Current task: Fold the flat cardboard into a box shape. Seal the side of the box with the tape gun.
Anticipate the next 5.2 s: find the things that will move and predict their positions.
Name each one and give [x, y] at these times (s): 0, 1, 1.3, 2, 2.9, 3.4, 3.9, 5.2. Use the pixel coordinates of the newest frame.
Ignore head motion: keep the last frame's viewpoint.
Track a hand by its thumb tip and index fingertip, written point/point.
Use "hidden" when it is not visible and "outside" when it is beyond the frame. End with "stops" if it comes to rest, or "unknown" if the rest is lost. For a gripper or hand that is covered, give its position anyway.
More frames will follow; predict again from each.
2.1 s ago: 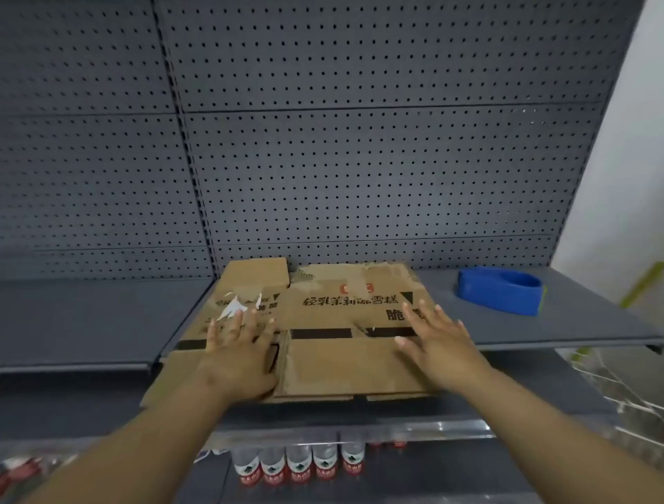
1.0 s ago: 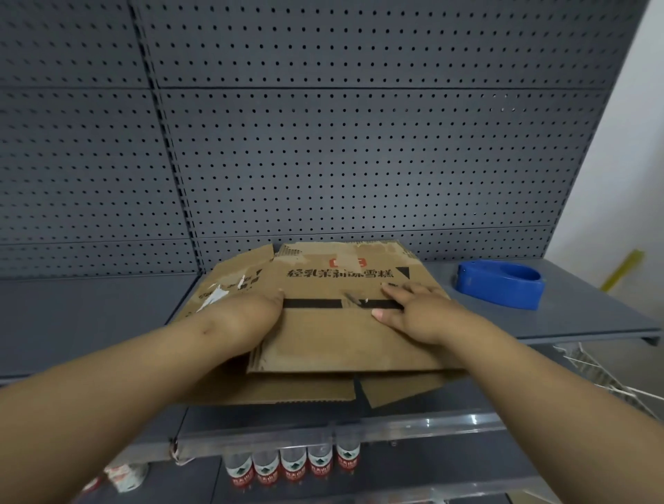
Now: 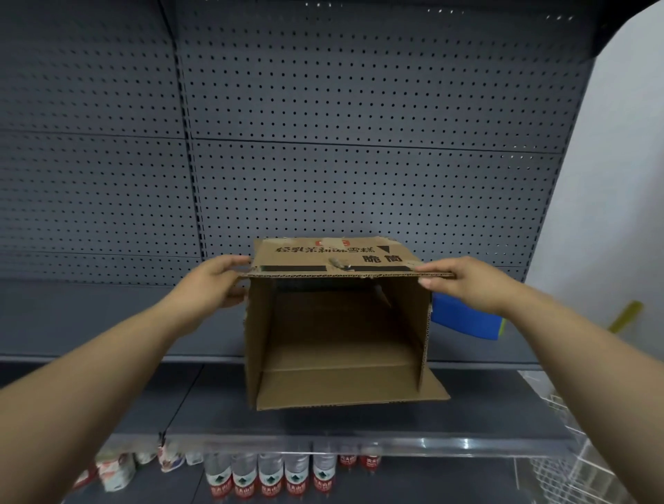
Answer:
brown cardboard box: [339, 322] [346, 311] [343, 307] [344, 312] [329, 312] [328, 296] [336, 291] [370, 293]
blue tape gun: [469, 317] [469, 317] [469, 317] [469, 317] [469, 317] [469, 317] [469, 317] [472, 300]
left hand: [239, 269]/[256, 255] [259, 295]/[286, 249] [268, 292]/[278, 241] [271, 296]/[291, 271] [291, 307]/[306, 264] [308, 315]/[308, 257] [363, 345]/[380, 277] [381, 334]/[379, 275]
right hand: [415, 283]/[405, 269] [429, 266]/[430, 254] [419, 298]/[414, 252] [434, 313]/[412, 267] [358, 403]/[352, 319] [365, 321]/[379, 256] [385, 333]/[395, 265] [452, 298]/[460, 279]

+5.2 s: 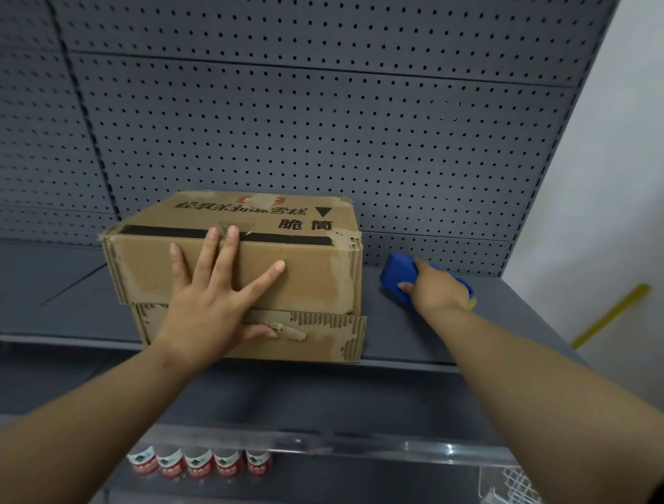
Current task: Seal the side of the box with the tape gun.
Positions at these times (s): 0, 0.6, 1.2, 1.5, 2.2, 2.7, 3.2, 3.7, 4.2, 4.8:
brown cardboard box: [241, 273] [236, 276] [224, 271] [216, 273] [212, 274] [194, 278] stops
blue tape gun: [420, 284] [315, 137] [219, 298] [211, 321] [207, 316] [205, 317] [195, 312] [179, 310] [173, 311] [172, 311]
left hand: [277, 327]/[276, 247] [266, 335]/[269, 248] [236, 326]/[242, 260] [202, 302]/[220, 256] [147, 284]/[175, 257] [162, 297]/[171, 294] [145, 293]/[150, 293] [133, 289]/[142, 286] [136, 291]/[151, 293] [128, 289]/[139, 292]
right hand: [403, 278]/[418, 254] [312, 133]/[349, 71] [204, 306]/[238, 234] [190, 325]/[224, 254] [170, 323]/[203, 254] [169, 318]/[198, 253] [159, 316]/[188, 257] [145, 313]/[173, 253] [139, 318]/[166, 256] [137, 313]/[168, 252]

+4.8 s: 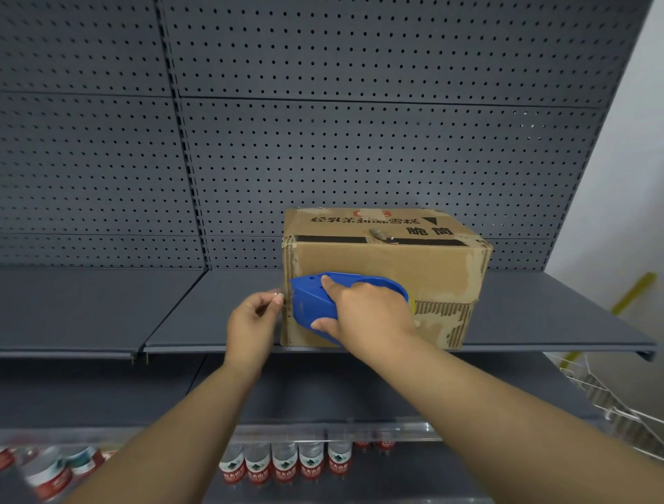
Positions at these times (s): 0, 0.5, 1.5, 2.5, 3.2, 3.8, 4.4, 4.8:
blue tape gun: [348, 307] [350, 306] [349, 308] [344, 304] [343, 305] [340, 305] [368, 308] [413, 312]
left hand: [278, 296]/[286, 298] [287, 291]/[295, 286] [279, 294]/[285, 308] [272, 292]/[277, 294] [278, 299]/[283, 289] [287, 286]/[297, 284] [286, 277]/[292, 275] [288, 275]/[290, 271]
right hand: [313, 311]/[323, 261] [315, 307]/[324, 260] [317, 311]/[326, 263] [310, 306]/[317, 260] [309, 309]/[318, 262] [325, 334]/[316, 271] [356, 329]/[342, 266] [404, 334]/[387, 269]

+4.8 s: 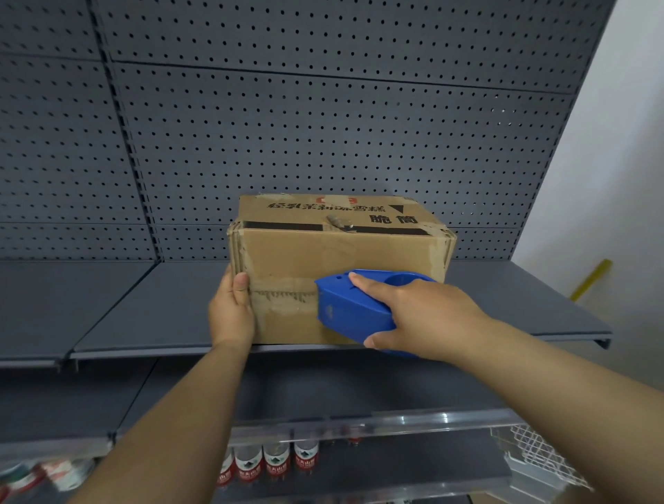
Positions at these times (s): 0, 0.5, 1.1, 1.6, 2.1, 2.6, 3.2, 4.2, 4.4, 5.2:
blue tape gun: [371, 310] [399, 311] [400, 311] [407, 308] [487, 311] [480, 308] [488, 306] [506, 298] [502, 303] [497, 306]
left hand: [237, 269]/[243, 264] [240, 269]/[240, 265] [344, 293]/[352, 259] [343, 291]/[352, 257] [344, 290]/[353, 257] [342, 295]/[364, 262] [413, 300]/[427, 262] stops
right hand: [361, 333]/[345, 262] [381, 327]/[373, 264] [381, 323]/[370, 261] [391, 325]/[378, 263] [470, 328]/[458, 260] [460, 322]/[454, 259] [474, 324]/[462, 262] [491, 310]/[484, 252] [486, 314]/[482, 256] [480, 310]/[475, 257]

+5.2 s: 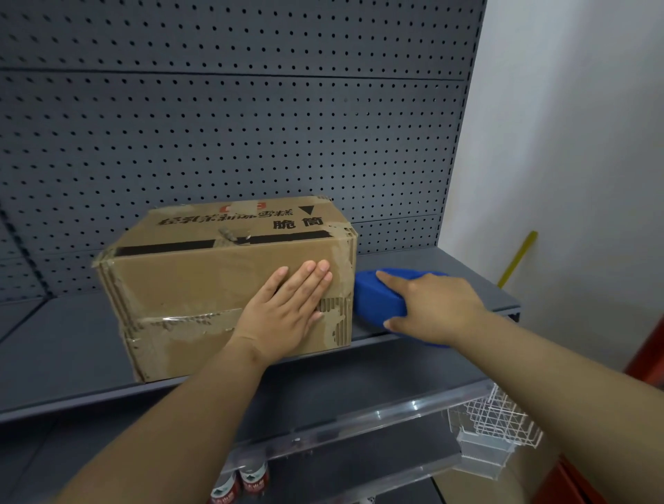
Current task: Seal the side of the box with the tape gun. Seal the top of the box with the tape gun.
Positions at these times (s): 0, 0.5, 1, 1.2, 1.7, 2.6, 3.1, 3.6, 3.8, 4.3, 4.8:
brown cardboard box: [230, 287] [234, 289] [235, 302] [235, 302] [235, 302] [235, 302] [235, 280] [240, 277] [243, 276] [252, 282] [253, 288]
blue tape gun: [399, 301] [392, 179] [185, 130] [91, 123] hidden [423, 380] [361, 322] [377, 279] [383, 285] [410, 298] [412, 310]
left hand: [321, 306]/[328, 268] [322, 309]/[324, 266] outside outside unknown
right hand: [382, 308]/[376, 254] [377, 185]/[411, 116] [145, 153]/[231, 19] [42, 165]/outside unknown

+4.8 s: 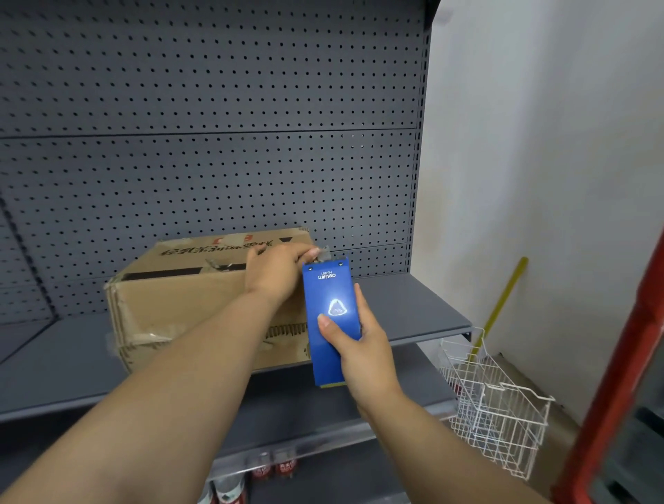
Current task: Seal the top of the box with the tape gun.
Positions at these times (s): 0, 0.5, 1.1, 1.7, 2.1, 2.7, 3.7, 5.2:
brown cardboard box: [213, 307] [210, 304] [211, 303] [211, 303] [211, 302] [213, 268] [218, 271] [223, 258]
blue tape gun: [332, 322] [331, 334] [331, 343] [330, 344] [321, 341] [322, 258] [335, 283] [337, 300]
left hand: [309, 245]/[318, 252] [315, 248]/[312, 262] [318, 248]/[306, 236] [316, 268]/[316, 252] [323, 263]/[320, 245] [322, 188]/[304, 211] [323, 189]/[318, 186] [332, 202]/[326, 206]
right hand: [314, 319]/[340, 281] [315, 326]/[347, 294] [314, 336]/[347, 303] [316, 336]/[350, 304] [310, 331]/[342, 302] [311, 237]/[316, 226] [323, 257]/[325, 254] [329, 275]/[324, 271]

